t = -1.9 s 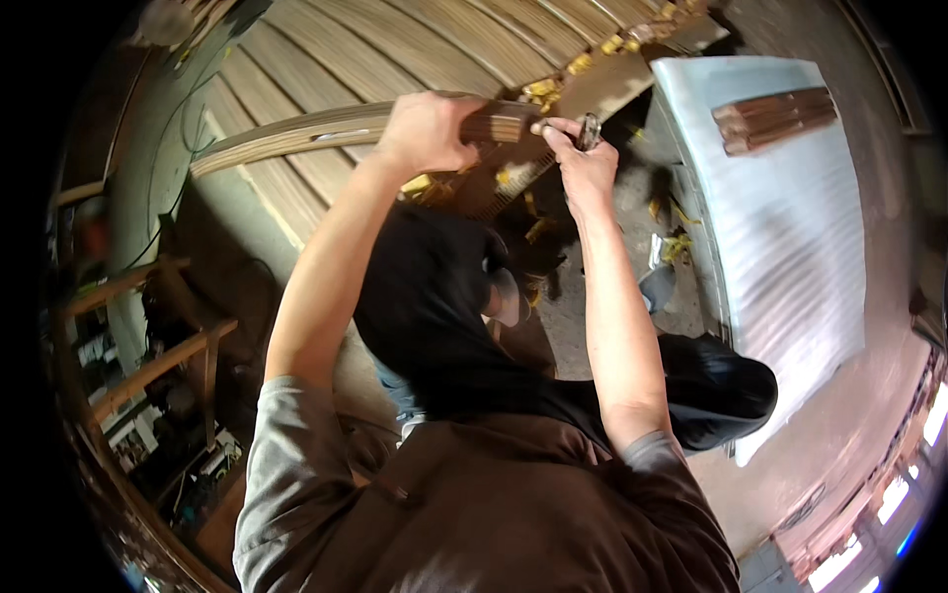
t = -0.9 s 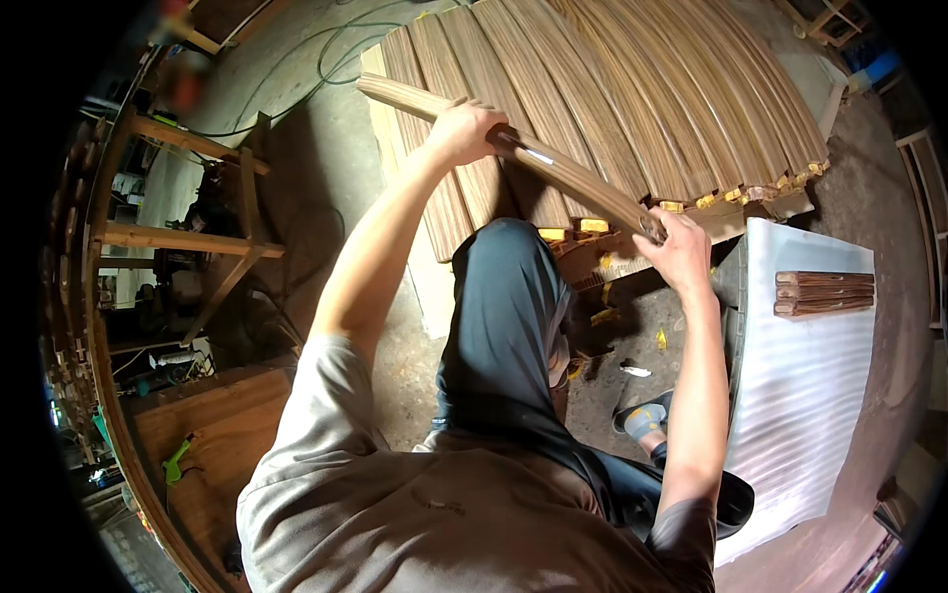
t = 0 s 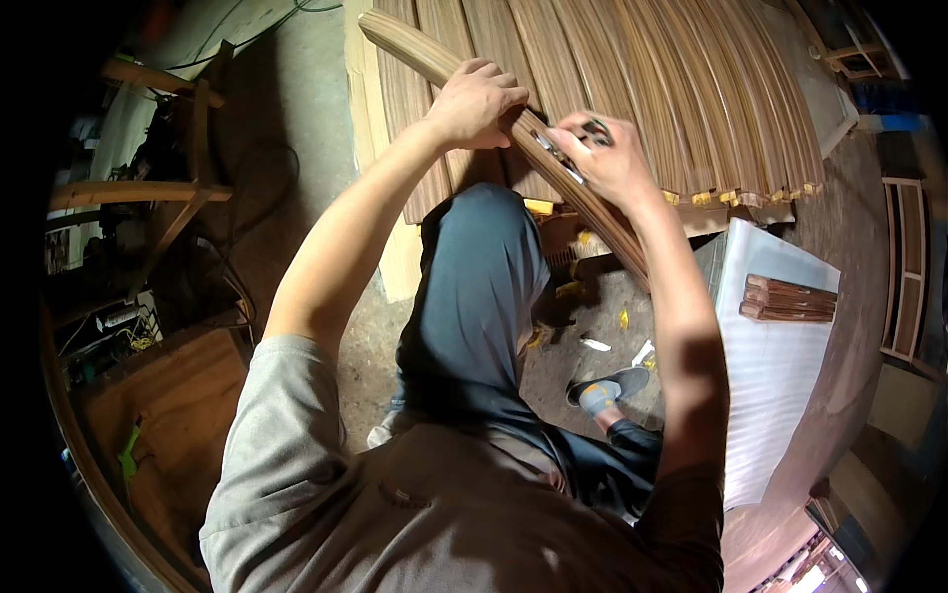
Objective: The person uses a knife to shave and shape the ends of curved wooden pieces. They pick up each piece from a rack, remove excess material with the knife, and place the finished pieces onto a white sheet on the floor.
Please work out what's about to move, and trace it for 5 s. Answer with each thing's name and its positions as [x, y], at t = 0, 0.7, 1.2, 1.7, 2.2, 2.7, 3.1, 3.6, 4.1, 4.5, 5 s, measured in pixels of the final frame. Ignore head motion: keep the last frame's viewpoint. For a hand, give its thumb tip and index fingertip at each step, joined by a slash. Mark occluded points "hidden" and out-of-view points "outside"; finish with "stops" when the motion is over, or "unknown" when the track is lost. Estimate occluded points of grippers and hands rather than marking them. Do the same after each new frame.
metal utility knife: [590, 133] [595, 129] [566, 111] [630, 113] [738, 183] [618, 221] [724, 364] [716, 386] [764, 368] [767, 343] [756, 350]
curved slotted wooden piece: [521, 130] [523, 127] [525, 130] [526, 131] [523, 131] [555, 160] [803, 379] [865, 324] [806, 354] [791, 334] [785, 328]
white tape scrap: [560, 157] [555, 153] [559, 156] [557, 154] [684, 224] [735, 351] stops
left hand: [500, 131]/[521, 95] [501, 136]/[523, 100] [502, 134]/[524, 97] [503, 132]/[524, 98] [499, 134]/[519, 100] [481, 107]/[495, 100] unknown
right hand: [551, 131]/[559, 132] [560, 126]/[561, 123] [535, 119]/[540, 118] [603, 115]/[599, 114] [693, 176]/[696, 176] [594, 269]/[619, 225] [726, 359]/[789, 361] [705, 377]/[775, 372] [762, 349]/[769, 354] [770, 323]/[768, 326] [754, 335]/[747, 351]

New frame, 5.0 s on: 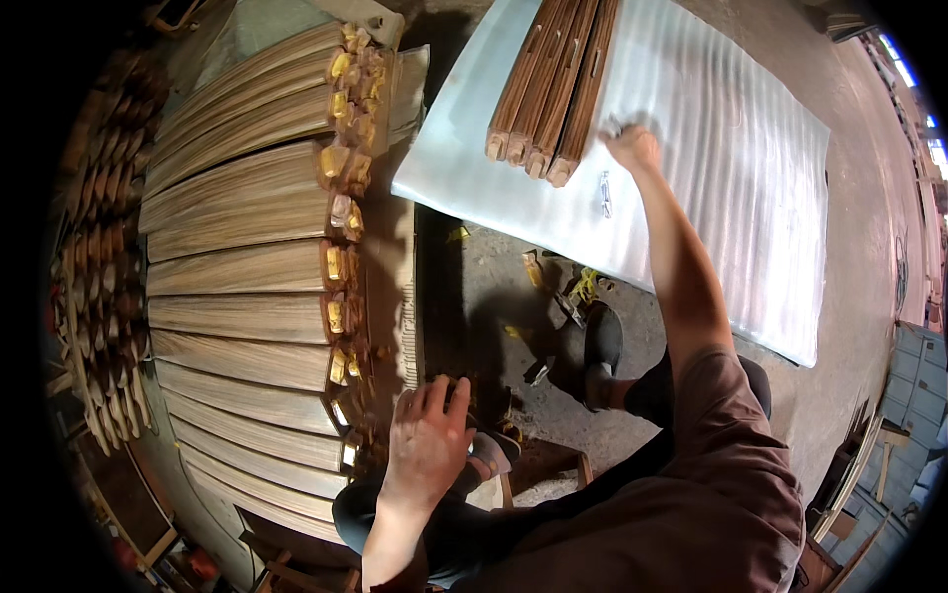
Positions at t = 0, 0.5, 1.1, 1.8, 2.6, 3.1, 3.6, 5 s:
metal utility knife: [615, 129] [566, 267] [544, 325] [561, 346] [439, 464] [459, 420] [483, 380] [513, 398]
curved wooden piece with yellow taped ends: [292, 584] [292, 584] [292, 584] [295, 579] [286, 584] [297, 527] [296, 497] [223, 407]
left hand: [467, 432]/[463, 385] [485, 449]/[480, 408] [322, 523]/[324, 532] [302, 524]/[303, 511] [319, 447]/[306, 424] [354, 422]/[359, 410] [315, 435]/[294, 401] [253, 410]/[211, 398]
right hand: [589, 134]/[614, 139] [567, 278]/[564, 267] [541, 344]/[549, 334] [554, 344]/[554, 335] [404, 484]/[409, 470] [428, 437]/[436, 428] [446, 386]/[456, 381] [528, 407]/[535, 396]

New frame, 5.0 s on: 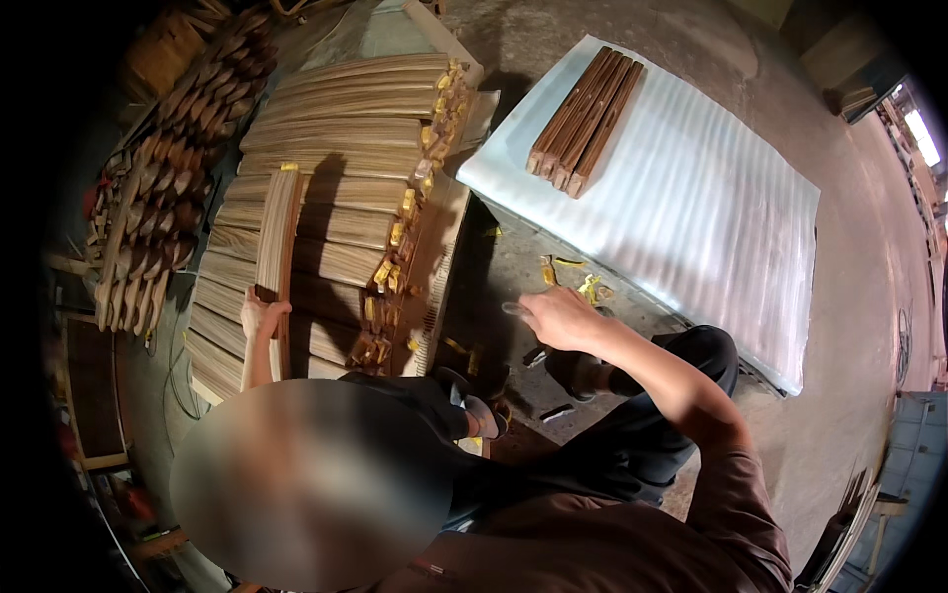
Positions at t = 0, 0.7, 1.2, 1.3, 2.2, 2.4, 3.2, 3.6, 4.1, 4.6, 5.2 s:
metal utility knife: [515, 308] [540, 294] [559, 282] [559, 282] [558, 287] [563, 283] hidden hidden hidden hidden [561, 271]
curved wooden piece with yellow taped ends: [274, 267] [318, 232] stops
curved slotted wooden piece: [567, 107] [567, 107] [566, 97] [563, 95] [546, 117] stops
curved slotted wooden piece: [582, 114] [582, 114] [582, 114] [582, 114] [576, 111] [582, 109] [582, 124] [586, 111] [571, 97] stops
left hand: [283, 306]/[248, 286] [509, 143]/[496, 155] [541, 152]/[530, 153] [536, 150]/[526, 147] [568, 152]/[543, 144] [593, 168]/[556, 130] [579, 164]/[562, 166] [568, 140]/[572, 143] [551, 163]/[540, 130] [532, 158]/[523, 118] [534, 148]/[520, 114]
right hand: [526, 316]/[533, 314] [559, 295]/[556, 281] [568, 305]/[564, 288] [568, 305]/[564, 288] [572, 303]/[566, 291] [574, 302]/[568, 286] [580, 302]/[580, 291] [574, 306]/[579, 301] [549, 322]/[564, 310] [563, 302]/[566, 300] [560, 288]/[566, 278]

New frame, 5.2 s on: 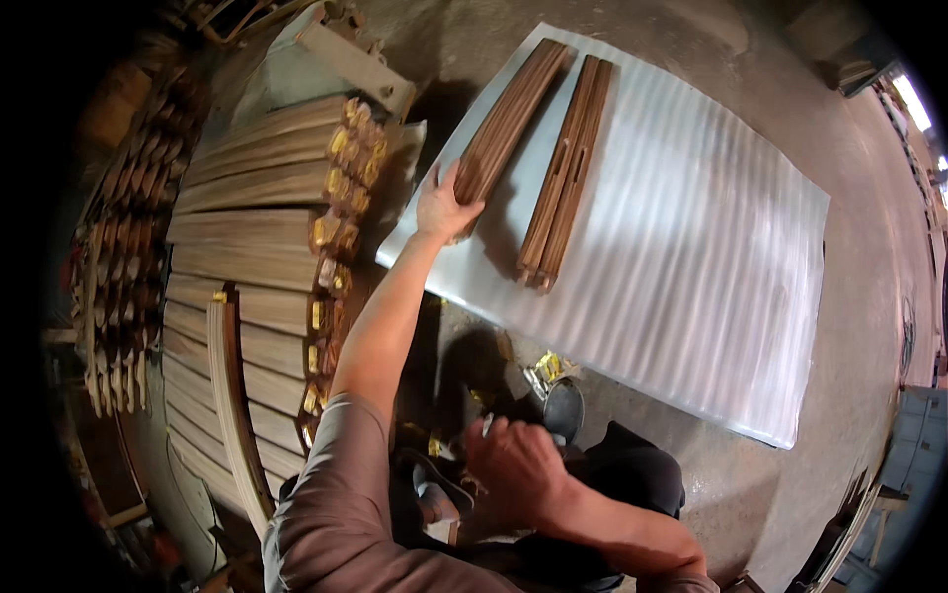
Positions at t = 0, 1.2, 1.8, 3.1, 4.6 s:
metal utility knife: [486, 427] [343, 377] [355, 394] [361, 402] [346, 414]
curved slotted wooden piece: [507, 126] [481, 140] [481, 140] [481, 140] hidden
curved slotted wooden piece: [563, 166] [555, 150] [523, 157] [502, 131] [495, 127]
left hand: [474, 204]/[452, 160] [372, 408]/[372, 386] [381, 427]/[379, 406] [387, 439]/[386, 414] [381, 449]/[382, 422]
right hand: [483, 451]/[491, 437] [528, 219]/[545, 195] [514, 212]/[532, 198] [510, 178]/[560, 169] [448, 165]/[507, 132]

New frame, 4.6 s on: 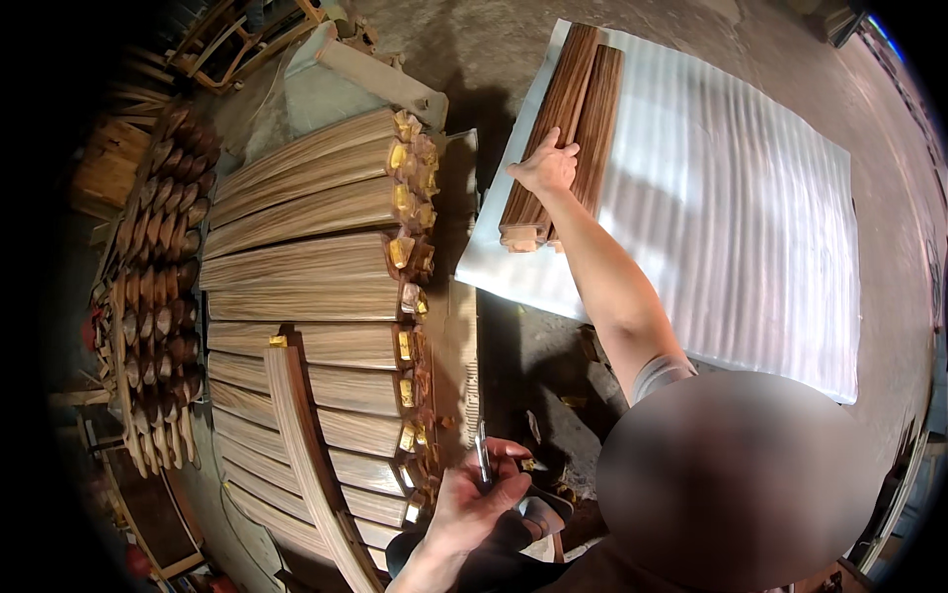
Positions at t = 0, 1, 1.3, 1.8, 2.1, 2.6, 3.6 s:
metal utility knife: [483, 454] [502, 455] [607, 484] [600, 495] [588, 566] [611, 535] outside
curved wooden piece with yellow taped ends: [308, 467] [308, 467] [319, 452] [327, 518] [373, 530] [456, 468] [451, 482]
curved slotted wooden piece: [551, 129] [547, 162] stops
left hand: [532, 481]/[523, 453] [481, 485]/[475, 459] [350, 530]/[307, 525] [340, 569]/[344, 550] [337, 581]/[377, 561] [456, 515]/[468, 492] [420, 535]/[462, 493]
right hand: [509, 173]/[561, 132] [512, 479]/[492, 460] [596, 493]/[594, 486] [582, 487]/[581, 485] [569, 564]/[558, 557] [574, 545]/[573, 531] outside/[636, 584]

